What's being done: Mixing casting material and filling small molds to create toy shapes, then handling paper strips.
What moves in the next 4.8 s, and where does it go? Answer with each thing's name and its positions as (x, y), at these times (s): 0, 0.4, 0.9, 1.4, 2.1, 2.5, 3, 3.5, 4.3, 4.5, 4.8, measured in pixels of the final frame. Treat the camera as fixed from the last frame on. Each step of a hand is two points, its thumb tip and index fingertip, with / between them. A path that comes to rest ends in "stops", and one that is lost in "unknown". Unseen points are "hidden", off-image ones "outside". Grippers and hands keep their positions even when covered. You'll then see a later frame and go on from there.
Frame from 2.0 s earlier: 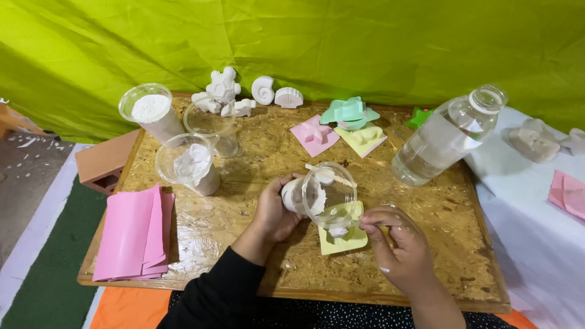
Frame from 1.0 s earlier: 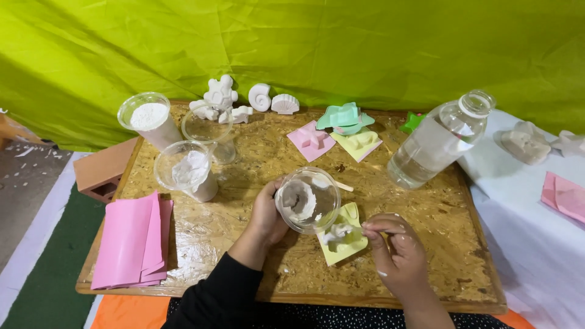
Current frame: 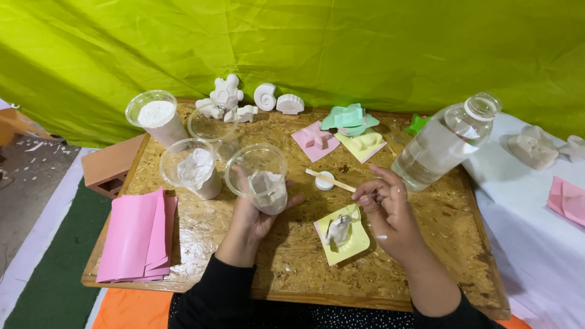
clear plastic mixing cup with paste: (260, 180) (271, 164) (281, 171) stops
clear plastic spoon: (351, 213) (348, 219) (349, 223) (351, 222) (344, 223) (340, 223) (340, 226) stops
wooden craft stick: (331, 181) (331, 181) (331, 181) (331, 181) (330, 179) (344, 175) (370, 226) (365, 224) (366, 229) (369, 226) (361, 223)
left hand: (232, 167)/(275, 169) (276, 176)/(269, 170) (296, 194)/(275, 165) (335, 235)/(321, 222) (352, 226)/(347, 222) (348, 225)/(344, 218) (348, 228)/(346, 221) (347, 228)/(347, 222) (348, 229)/(345, 225) (350, 230)/(349, 223) (348, 233)/(347, 231)
right hand: (365, 199)/(371, 167) (363, 213)/(354, 204) (353, 227)/(348, 214) (355, 224)/(354, 217) (341, 188)/(343, 177) (357, 183)/(355, 183) (393, 236)/(393, 228) (376, 238)/(377, 233) (378, 243)/(381, 241) (381, 236)/(385, 236) (376, 242)/(375, 233)

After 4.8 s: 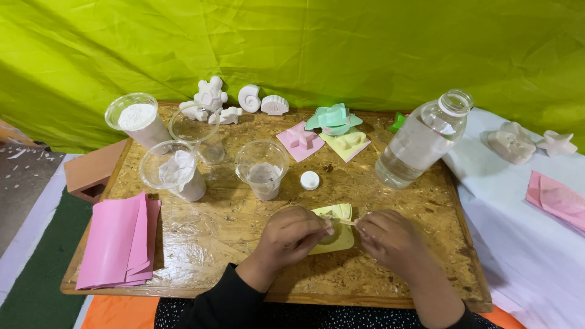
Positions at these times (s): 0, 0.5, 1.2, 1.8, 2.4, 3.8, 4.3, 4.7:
clear plastic spoon: (324, 224) (322, 222) (323, 223) (320, 220) (315, 217) (295, 207) (295, 207) (305, 210)
wooden craft stick: (345, 221) (348, 223) (346, 225) (344, 229) (341, 226) (314, 217) (324, 220) (342, 216)
left hand: (328, 230)/(327, 229) (327, 227)/(326, 226) (325, 230)/(327, 227) (321, 225)/(321, 223) (317, 222)/(312, 219) (278, 206)/(275, 208) (280, 207)/(277, 208) (298, 207)/(294, 205)
right hand: (360, 239)/(358, 231) (361, 233)/(364, 227) (357, 241)/(359, 234) (359, 240)/(356, 233) (356, 238)/(354, 230) (319, 206)/(321, 210) (329, 207)/(329, 209) (356, 213)/(346, 207)

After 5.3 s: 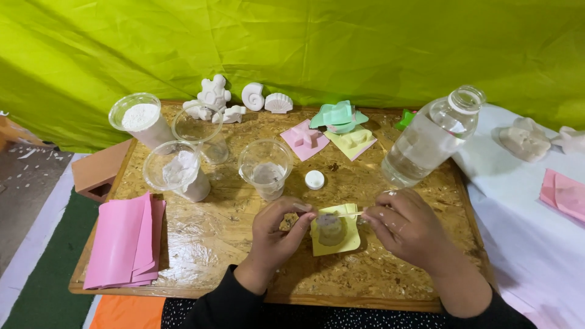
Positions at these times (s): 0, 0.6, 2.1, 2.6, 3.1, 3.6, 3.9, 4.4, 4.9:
clear plastic mixing cup with paste: (266, 169) (266, 169) (266, 169) (287, 205) (291, 222) (288, 227) (292, 231) (296, 236) (291, 235)
clear plastic spoon: (317, 216) (316, 225) (376, 205) (298, 204) (297, 219) (294, 220) (294, 222) (294, 226) (291, 233)
wooden craft stick: (348, 214) (355, 181) (323, 177) stops
left hand: (315, 211)/(310, 207) (314, 229)/(314, 224) (287, 188)/(224, 155) (301, 212)/(269, 182) (301, 236)/(278, 197) (301, 240)/(277, 201) (305, 239)/(282, 200) (311, 242)/(292, 201) (304, 246)/(290, 197)
right hand: (369, 219)/(366, 214) (364, 179)/(362, 181) (413, 214)/(422, 210) (308, 232)/(316, 239) (311, 243)/(297, 238) (308, 246)/(293, 241) (307, 246)/(308, 252) (316, 252)/(325, 262) (307, 260)/(319, 269)

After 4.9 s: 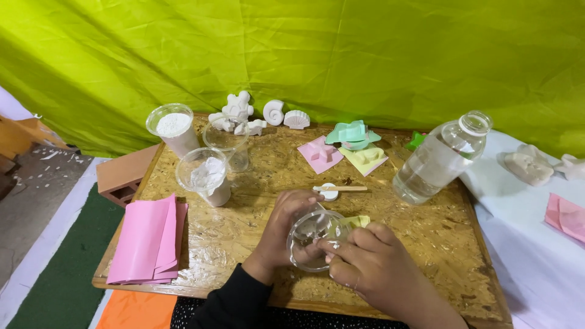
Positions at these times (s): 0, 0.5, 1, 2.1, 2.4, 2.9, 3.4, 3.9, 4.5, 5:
clear plastic mixing cup with paste: (316, 236) (319, 234) (327, 235) (326, 229) (325, 224) (297, 194) (300, 195) (303, 199) (309, 202) (317, 216)
clear plastic spoon: (316, 235) (316, 226) (329, 225) (337, 235) (335, 227) (381, 238) (365, 246) (366, 240) stops
left hand: (327, 248)/(316, 202) (328, 245)/(317, 204) (335, 241)/(321, 205) (330, 227)/(325, 224) (327, 225)/(310, 207) (315, 207)/(271, 172) (316, 209)/(276, 174) (319, 211)/(282, 176) (323, 216)/(288, 178) (328, 223)/(298, 185)
right hand: (330, 260)/(342, 269) (345, 253)/(328, 250) (347, 238)/(340, 231) (359, 238)/(340, 233) (364, 232)/(350, 229) (410, 253)/(422, 262) (376, 264)/(370, 271) (373, 254)/(371, 251) (381, 249)/(381, 236) (377, 246)/(379, 232)

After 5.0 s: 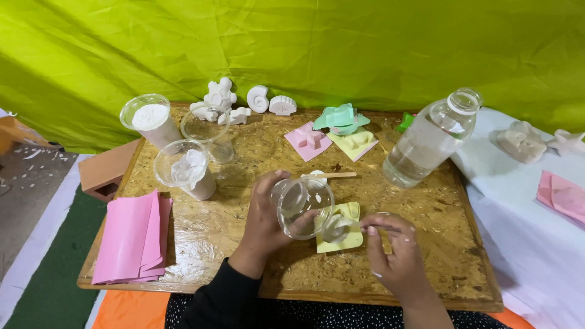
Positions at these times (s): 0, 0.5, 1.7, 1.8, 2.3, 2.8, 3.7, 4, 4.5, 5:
clear plastic mixing cup with paste: (303, 207) (307, 213) (305, 226) (305, 225) (301, 225) (303, 218) (306, 216) (307, 213) (309, 214) (316, 219)
clear plastic spoon: (358, 226) (356, 227) (303, 217) (302, 222) (306, 216) (307, 212) (312, 218) (320, 219) (322, 221) (324, 223)
left hand: (316, 213)/(282, 175) (317, 217)/(287, 179) (313, 230)/(293, 189) (314, 231)/(291, 190) (316, 224)/(281, 192) (315, 221)/(279, 187) (316, 217)/(288, 196) (308, 210)/(294, 197) (315, 217)/(306, 197) (315, 215)/(317, 207)
right hand: (367, 235)/(368, 220) (364, 235)/(364, 222) (323, 241)/(311, 237) (318, 238)/(308, 242) (324, 236)/(333, 230) (336, 226)/(338, 232) (325, 236)/(334, 235) (332, 234)/(334, 228) (328, 243)/(320, 230) (325, 230)/(322, 227)

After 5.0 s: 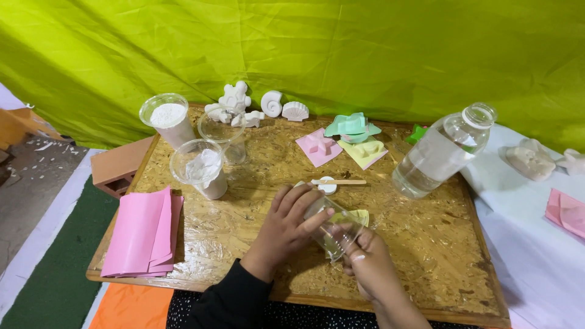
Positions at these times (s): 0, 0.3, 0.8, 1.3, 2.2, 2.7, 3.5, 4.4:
clear plastic mixing cup with paste: (328, 223) (333, 229) (325, 219) (296, 185) (295, 182) (304, 186) stops
clear plastic spoon: (335, 228) (338, 235) (337, 228) (372, 224) (366, 235) (365, 231) (374, 228) (372, 226)
left hand: (327, 220)/(331, 211) (330, 223)/(338, 221) (326, 217)/(319, 201) (310, 200)/(271, 169) (310, 198)/(272, 168) (314, 203)/(281, 170) stops
right hand: (336, 235)/(333, 232) (341, 234)/(336, 234) (356, 234)/(347, 233) (384, 245)/(383, 239) (396, 251)/(385, 243) (375, 239)/(372, 230) (388, 237)/(390, 229) (388, 230)/(388, 224)

